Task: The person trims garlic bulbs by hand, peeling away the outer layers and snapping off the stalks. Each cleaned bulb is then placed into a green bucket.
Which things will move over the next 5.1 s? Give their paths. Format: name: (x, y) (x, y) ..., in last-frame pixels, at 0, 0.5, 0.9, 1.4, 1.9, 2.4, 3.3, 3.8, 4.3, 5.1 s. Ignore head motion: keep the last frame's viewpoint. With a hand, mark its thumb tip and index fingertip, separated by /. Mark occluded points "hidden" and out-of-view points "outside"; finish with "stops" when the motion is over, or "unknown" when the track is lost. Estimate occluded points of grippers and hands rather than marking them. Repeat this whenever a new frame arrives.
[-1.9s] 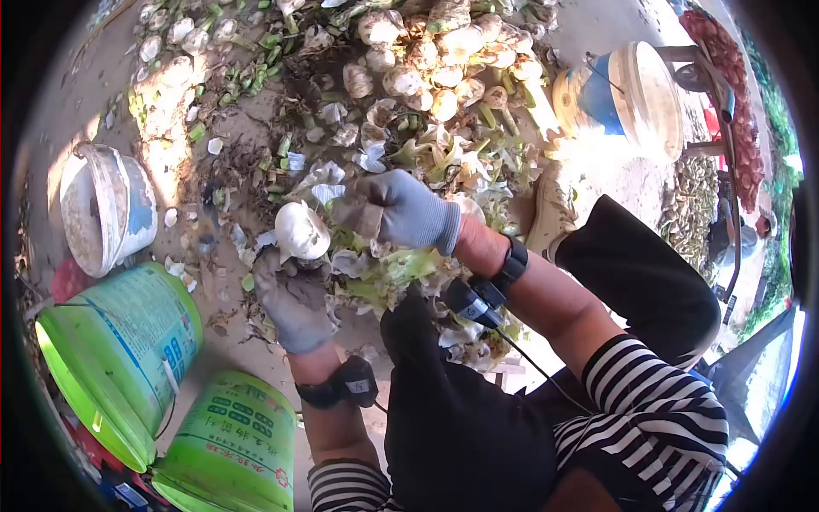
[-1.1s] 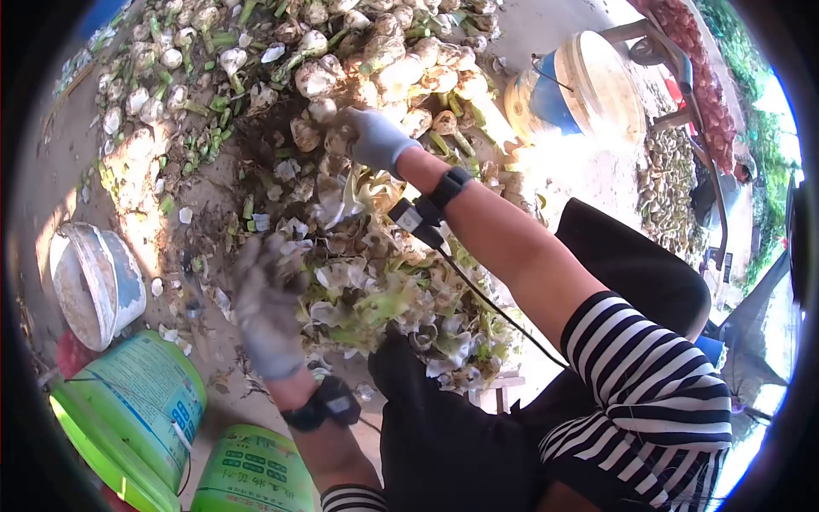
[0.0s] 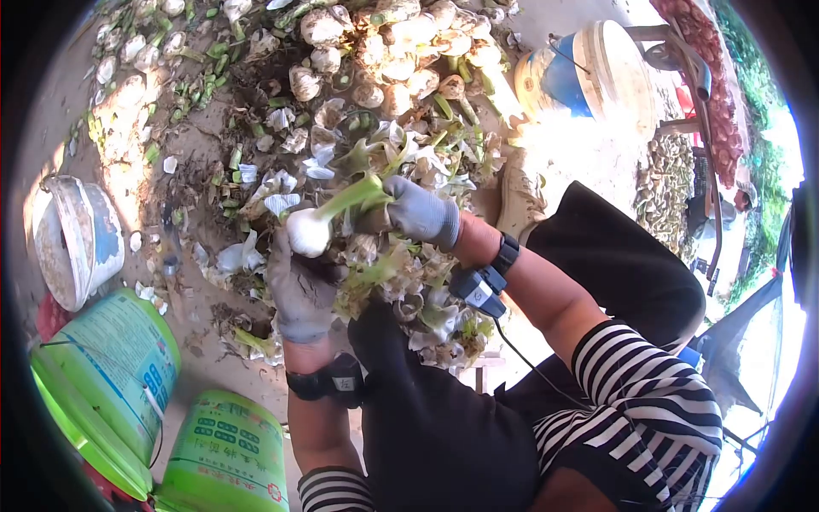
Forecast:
garlic bulb with green stalk: (310, 232) (324, 227) (318, 232) (317, 242) (295, 239) (300, 250) (266, 223) hidden hidden hidden
garlic bulb with long green stalk: (367, 95) (367, 95) (367, 95) (367, 95) (367, 95) (367, 95) (367, 95) (367, 95) (374, 132) (327, 199)
left hand: (273, 232)/(300, 211) (291, 219)/(327, 204) (303, 242)/(301, 204) (310, 230)/(316, 218) (274, 232)/(271, 210) (255, 245)/(274, 219) (247, 235)/(262, 214) (157, 398)/(137, 355) (323, 208)/(323, 186) (343, 209)/(328, 177)
right hand: (365, 230)/(355, 234) (348, 212)/(339, 205) (368, 213)/(353, 208) (362, 230)/(345, 223) (367, 212)/(367, 202) (351, 228)/(344, 223) (350, 209)/(325, 189) (391, 143)/(377, 130) (381, 138)/(375, 122) (377, 208)/(361, 177)

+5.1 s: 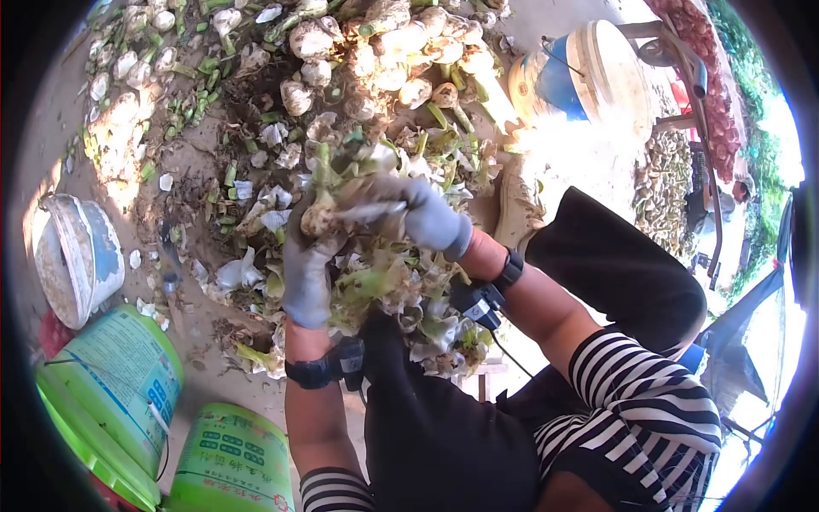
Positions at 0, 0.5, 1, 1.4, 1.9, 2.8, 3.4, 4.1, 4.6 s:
garlic bulb with long green stalk: (321, 218) (349, 250) (340, 250) (340, 266) (277, 243) (315, 250) (295, 263) (292, 242) (302, 253)
left hand: (337, 227)/(322, 195) (369, 275)/(337, 216) (295, 248)/(316, 216) (307, 234)/(332, 227) (249, 244)/(259, 224) (298, 258)/(300, 229) (255, 263)/(267, 239) (258, 258)/(266, 239) (264, 282)/(260, 252)
right hand: (371, 226)/(354, 195) (367, 229)/(359, 224) (377, 237)/(370, 238) (387, 251)/(386, 250) (389, 238)/(368, 225) (343, 263)/(344, 235) (341, 249)/(339, 241) (373, 232)/(358, 225) (358, 211)/(354, 208)

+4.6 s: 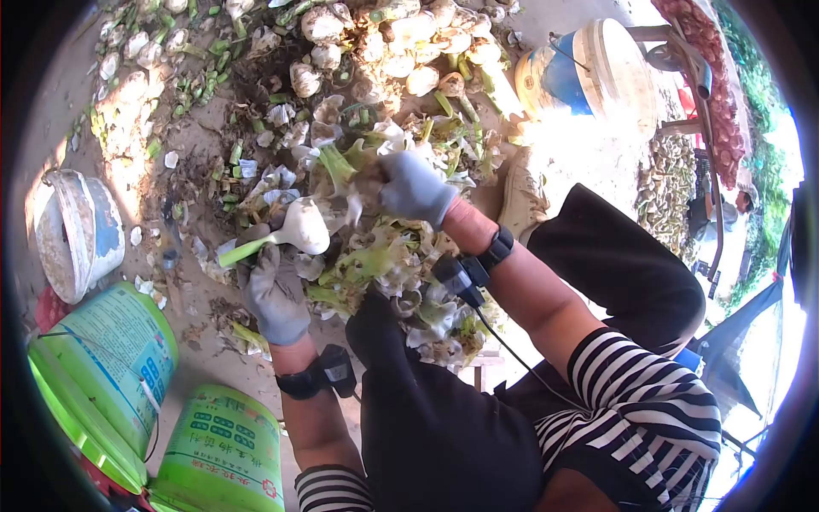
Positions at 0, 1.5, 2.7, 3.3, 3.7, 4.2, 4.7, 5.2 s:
garlic bulb with pale green stalk: (422, 79) (429, 70) (394, 193) (350, 203) (350, 198) (270, 218) (312, 234) (329, 217)
left hand: (264, 254)/(262, 224) (140, 255)/(159, 186) (406, 216)/(382, 164) (354, 222)/(352, 194) (339, 227)/(334, 191) (246, 213)/(260, 198) (282, 225)/(292, 202) (304, 224)/(303, 204)
right hand: (361, 188)/(358, 186) (420, 88)/(434, 70) (391, 187)/(396, 171) (398, 202)/(391, 196) (403, 202)/(398, 206) (426, 236)/(396, 220) (363, 235)/(350, 221) (355, 229)/(356, 210)

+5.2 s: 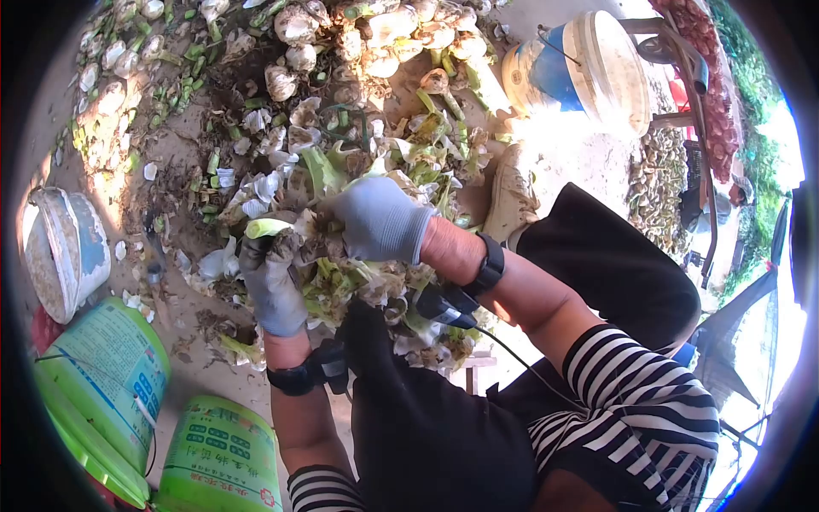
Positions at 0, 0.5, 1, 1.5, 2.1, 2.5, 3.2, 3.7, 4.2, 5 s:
garlic bulb with pale green stalk: (305, 232) (288, 229) (278, 249) (275, 231) (249, 269) hidden hidden hidden hidden hidden
small garlic bulb with stalk: (434, 82) (434, 82) (434, 82) (434, 82) (434, 82) (434, 82) (325, 203) (320, 224) (318, 229) (302, 226)
left hand: (279, 240)/(278, 217) (264, 233)/(258, 210) (241, 261)/(237, 236) (258, 236)/(255, 216) (217, 287)/(218, 246) unknown
right hand: (333, 242)/(334, 222) (338, 241)/(333, 232) (355, 195)/(356, 188) (326, 172)/(315, 172) (344, 182)/(327, 173) (447, 116)/(446, 98) (366, 174)/(353, 168) (334, 215)/(328, 211) (308, 218)/(299, 205) (328, 212)/(319, 210)

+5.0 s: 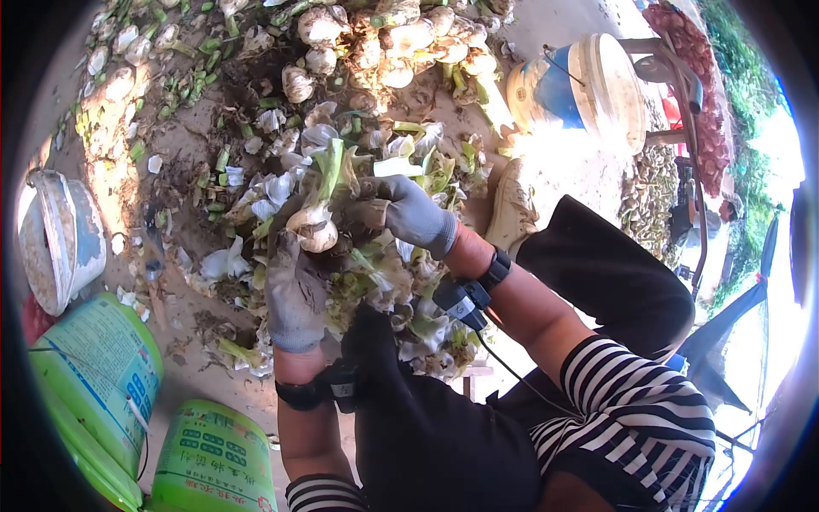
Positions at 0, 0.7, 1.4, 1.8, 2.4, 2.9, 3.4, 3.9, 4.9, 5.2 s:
small garlic bulb with stalk: (312, 229) (307, 231) (321, 237) (299, 237) (298, 240) (278, 252) (287, 233) (284, 237) (297, 283) (293, 284)
left hand: (282, 232)/(300, 203) (287, 228)/(289, 197) (304, 225)/(315, 207) (274, 230)/(276, 210) (269, 241)/(271, 218) (240, 263)/(246, 226) (274, 236)/(272, 224) (255, 259)/(253, 237) (269, 319)/(266, 303) (264, 321)/(254, 301)
right hand: (350, 213)/(340, 212) (342, 214)/(330, 211) (351, 235)/(346, 238) (343, 214)/(339, 209) (337, 228)/(335, 220) (339, 215)/(338, 214) (315, 229)/(307, 212) (330, 202)/(327, 187) (325, 272)/(325, 268) (315, 273)/(320, 263)

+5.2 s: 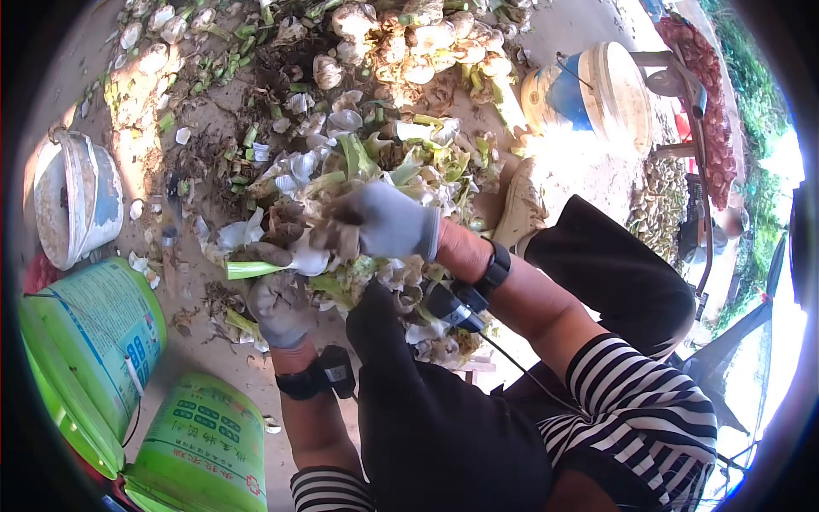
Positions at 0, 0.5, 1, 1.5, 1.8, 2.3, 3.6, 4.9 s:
large garlic bulb with stalk: (351, 20) (351, 20) (351, 20) (367, 11) (358, 107) (350, 158) (309, 158) (283, 194)
left hand: (280, 276)/(273, 257) (137, 464)/(112, 459) (345, 166)/(353, 142) (368, 32)/(368, 6) (384, 113)/(350, 73) (372, 169)/(344, 129) (278, 150)/(298, 141) (247, 189)/(259, 168)
right hand: (334, 234)/(340, 228) (358, 219)/(348, 190) (379, 187)/(348, 172) (378, 149)/(372, 149) (391, 113)/(376, 113) (382, 155)/(376, 157) (398, 178)/(389, 169) (351, 193)/(328, 153)

